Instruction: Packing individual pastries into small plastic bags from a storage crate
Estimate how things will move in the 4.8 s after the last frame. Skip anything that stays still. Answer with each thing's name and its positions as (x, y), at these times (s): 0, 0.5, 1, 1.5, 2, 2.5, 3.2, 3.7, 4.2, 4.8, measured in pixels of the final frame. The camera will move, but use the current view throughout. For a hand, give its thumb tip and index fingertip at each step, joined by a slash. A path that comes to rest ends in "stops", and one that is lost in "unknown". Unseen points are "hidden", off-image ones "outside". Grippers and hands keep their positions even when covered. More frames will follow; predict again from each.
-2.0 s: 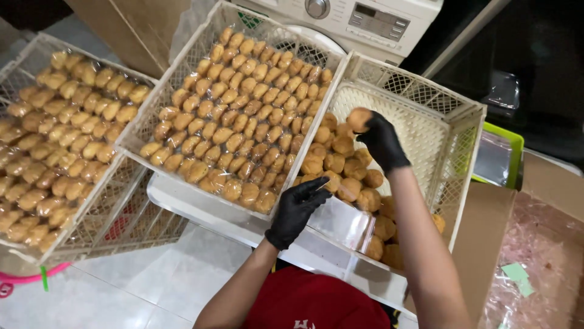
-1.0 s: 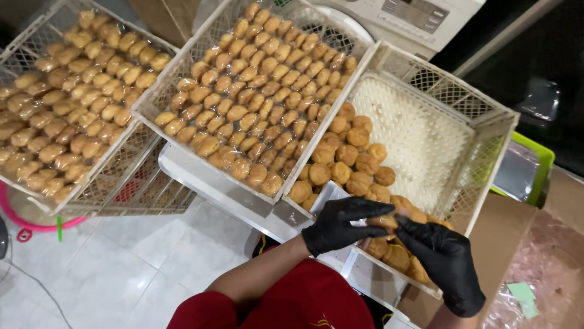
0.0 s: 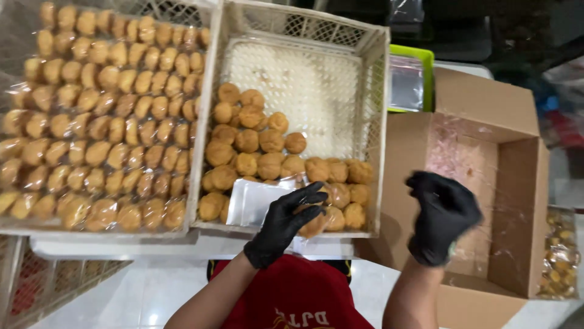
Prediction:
round golden pastry: (311, 222) (331, 230) (316, 212) (311, 209) (283, 232) (246, 183) (141, 130) stops
round golden pastry: (295, 143) (295, 143) (295, 143) (295, 143) (295, 143) (295, 143) (295, 143) (301, 135) (309, 175) (298, 183)
small clear plastic bag: (309, 226) (332, 227) (317, 210) (313, 207) (284, 233) (246, 184) (141, 130) stops
small clear plastic bag: hidden hidden hidden hidden hidden hidden (281, 206) (275, 198) (290, 197) (286, 197)
left hand: (320, 211)/(321, 186) (345, 218)/(347, 195) (322, 198)/(332, 184) (307, 183)/(319, 174) (271, 209)/(269, 177) (246, 192)/(244, 160) (300, 194)/(279, 184) (277, 188)/(272, 180) (295, 192)/(298, 184) (295, 197)/(286, 174)
right hand: (406, 176)/(422, 178) (349, 195)/(359, 197) (485, 186)/(491, 170) (325, 215)/(334, 202) (300, 216)/(297, 217) (339, 181)/(343, 181) (312, 146)/(315, 135) (295, 147)/(306, 115) (302, 176)/(321, 170) (307, 195)/(313, 176)

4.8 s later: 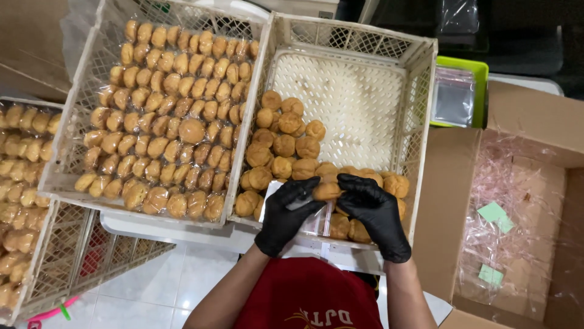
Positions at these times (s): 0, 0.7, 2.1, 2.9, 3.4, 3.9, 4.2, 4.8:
round golden pastry: (328, 191) (326, 205) (323, 213) (314, 219) (312, 222) (219, 183) (169, 162) (169, 162)
round golden pastry: (315, 130) (315, 130) (315, 130) (315, 130) (315, 130) (317, 129) (323, 128) (320, 207)
small clear plastic bag: (315, 203) (325, 205) (324, 212) (314, 219) (313, 221) (219, 185) (169, 165) (169, 165)
small clear plastic bag: hidden hidden hidden hidden hidden (296, 217) (296, 217) (297, 183)
left hand: (324, 204)/(317, 180) (328, 215)/(330, 198) (325, 200)/(326, 178) (301, 201)/(307, 191) (300, 215)/(304, 185) (222, 160)/(183, 142) (311, 210)/(305, 186) (288, 184)/(290, 170)
right hand: (336, 203)/(344, 185) (340, 215)/(337, 200) (561, 215)/(567, 202) (328, 207)/(325, 197) (324, 226)/(332, 199) (306, 132)/(322, 121) (310, 135)/(323, 115) (316, 210)/(322, 186)

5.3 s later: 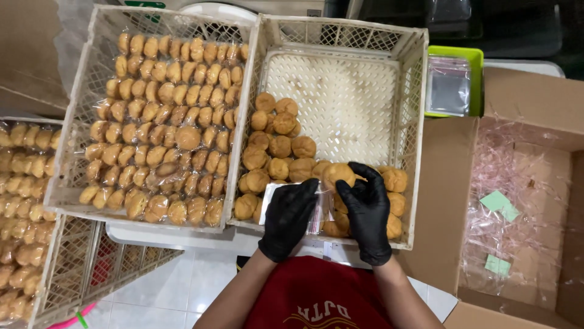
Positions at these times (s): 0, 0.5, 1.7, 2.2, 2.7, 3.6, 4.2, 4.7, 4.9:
round golden pastry: (339, 176) (322, 192) (326, 221) (339, 233) (331, 223) (319, 208) stops
small clear plastic bag: (320, 194) (312, 205) (326, 220) (340, 227) (332, 220) (320, 206) stops
left hand: (311, 195)/(316, 186) (323, 207)/(314, 186) (339, 215)/(333, 188) (353, 222)/(353, 198) (336, 210)/(338, 184) (313, 192)/(323, 174) (317, 196)/(318, 181) (312, 194)/(314, 180) (318, 200)/(320, 187)
right hand: (340, 179)/(357, 162) (332, 205)/(332, 189) (335, 195)/(339, 185) (357, 195)/(360, 192) (533, 186)/(542, 167) (544, 195)/(545, 193) (336, 205)/(345, 187) (334, 200)/(339, 187) (334, 203)/(340, 186)

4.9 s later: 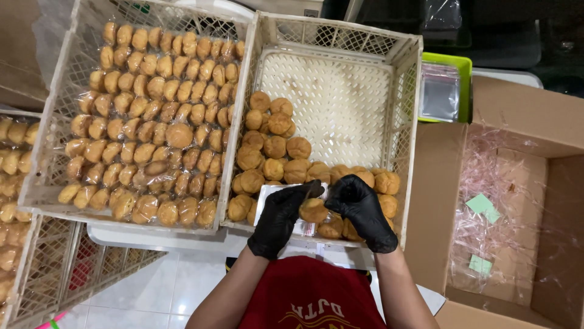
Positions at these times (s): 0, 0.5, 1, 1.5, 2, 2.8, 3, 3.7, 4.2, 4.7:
round golden pastry: (314, 210) (313, 213) (314, 213) (320, 248) (324, 229) (130, 147) stops
round golden pastry: (279, 123) (279, 123) (279, 123) (279, 123) (279, 123) (276, 128) (281, 118) (315, 203) (323, 178) (312, 187)
small clear plastic bag: (315, 207) (314, 209) (314, 209) (321, 245) (325, 225) (130, 147) stops
small clear plastic bag: hidden hidden hidden hidden hidden (302, 211) (302, 211) (294, 190) (306, 200) (300, 202)
left hand: (317, 200)/(319, 187) (309, 203)/(314, 190) (312, 208)/(315, 193) (312, 211)/(317, 194) (314, 223)/(320, 205) (301, 235)/(282, 170) (305, 203)/(300, 188) (291, 180)/(291, 172) (307, 193)/(312, 183) (314, 199)/(304, 182)
right hand: (331, 203)/(336, 186) (327, 210)/(331, 182) (326, 207)/(331, 179) (334, 232)/(331, 227) (330, 233)/(339, 196) (270, 132)/(280, 118) (278, 133)/(282, 110) (303, 208)/(306, 184) (320, 173)/(336, 162) (324, 194)/(327, 180)

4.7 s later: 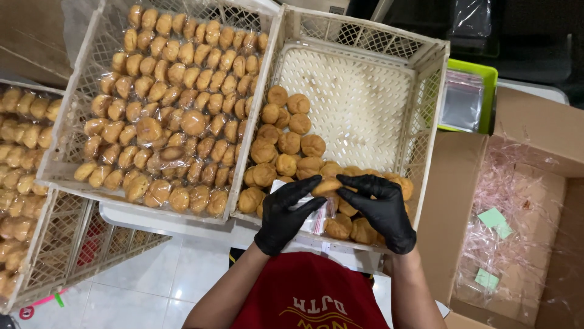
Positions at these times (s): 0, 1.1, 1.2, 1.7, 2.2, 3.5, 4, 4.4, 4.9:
round golden pastry: (327, 186) (335, 230) (335, 225) (323, 211) (325, 206) (312, 214) (285, 199) (155, 118) (155, 118)
round golden pastry: (298, 104) (298, 104) (298, 104) (298, 104) (298, 104) (298, 104) (298, 104) (296, 106) (314, 155)
small clear plastic bag: (315, 201) (335, 228) (333, 226) (324, 209) (324, 206) (313, 213) (288, 200) (155, 118) (155, 118)
left hand: (328, 199)/(319, 181) (350, 221)/(352, 197) (348, 218)/(350, 194) (326, 198)/(330, 176) (323, 190)/(331, 177) (311, 204)/(319, 195) (289, 189)/(283, 174) (276, 175)/(262, 159) (296, 188)/(299, 183)
right hand: (338, 194)/(342, 180) (359, 194)/(362, 195) (392, 197)/(394, 190) (559, 193)/(569, 180) (399, 222)/(391, 214) (326, 213)/(326, 212) (304, 185)/(305, 165) (293, 109)/(307, 97) (309, 160)/(304, 139)

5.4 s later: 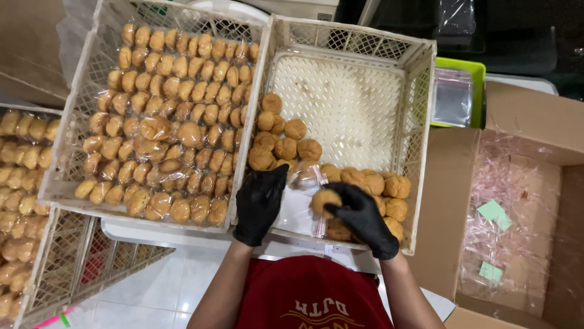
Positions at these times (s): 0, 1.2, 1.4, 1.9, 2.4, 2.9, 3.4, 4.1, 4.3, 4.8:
round golden pastry: (326, 203) (329, 203) (324, 213) (323, 213) (344, 225) (333, 219) (328, 205) (326, 230) (317, 233) (170, 144)
small clear plastic bag: (299, 186) (314, 209) (320, 214) (321, 216) (344, 226) (335, 219) (328, 207) (327, 230) (318, 233) (170, 144)
left hand: (287, 179)/(288, 169) (336, 215)/(328, 192) (336, 220)/(332, 196) (339, 219)/(339, 199) (355, 217)/(354, 194) (341, 208)/(342, 186) (324, 189)/(328, 173) (327, 219)/(323, 216) (316, 228)/(304, 217) (318, 207)/(262, 143)
right hand: (325, 205)/(330, 181) (343, 211)/(342, 200) (340, 213)/(335, 210) (339, 217)/(337, 213) (381, 198)/(386, 193) (559, 180)/(577, 168) (350, 211)/(350, 207) (343, 214)/(339, 213) (348, 213)/(337, 203) (297, 131)/(305, 122)

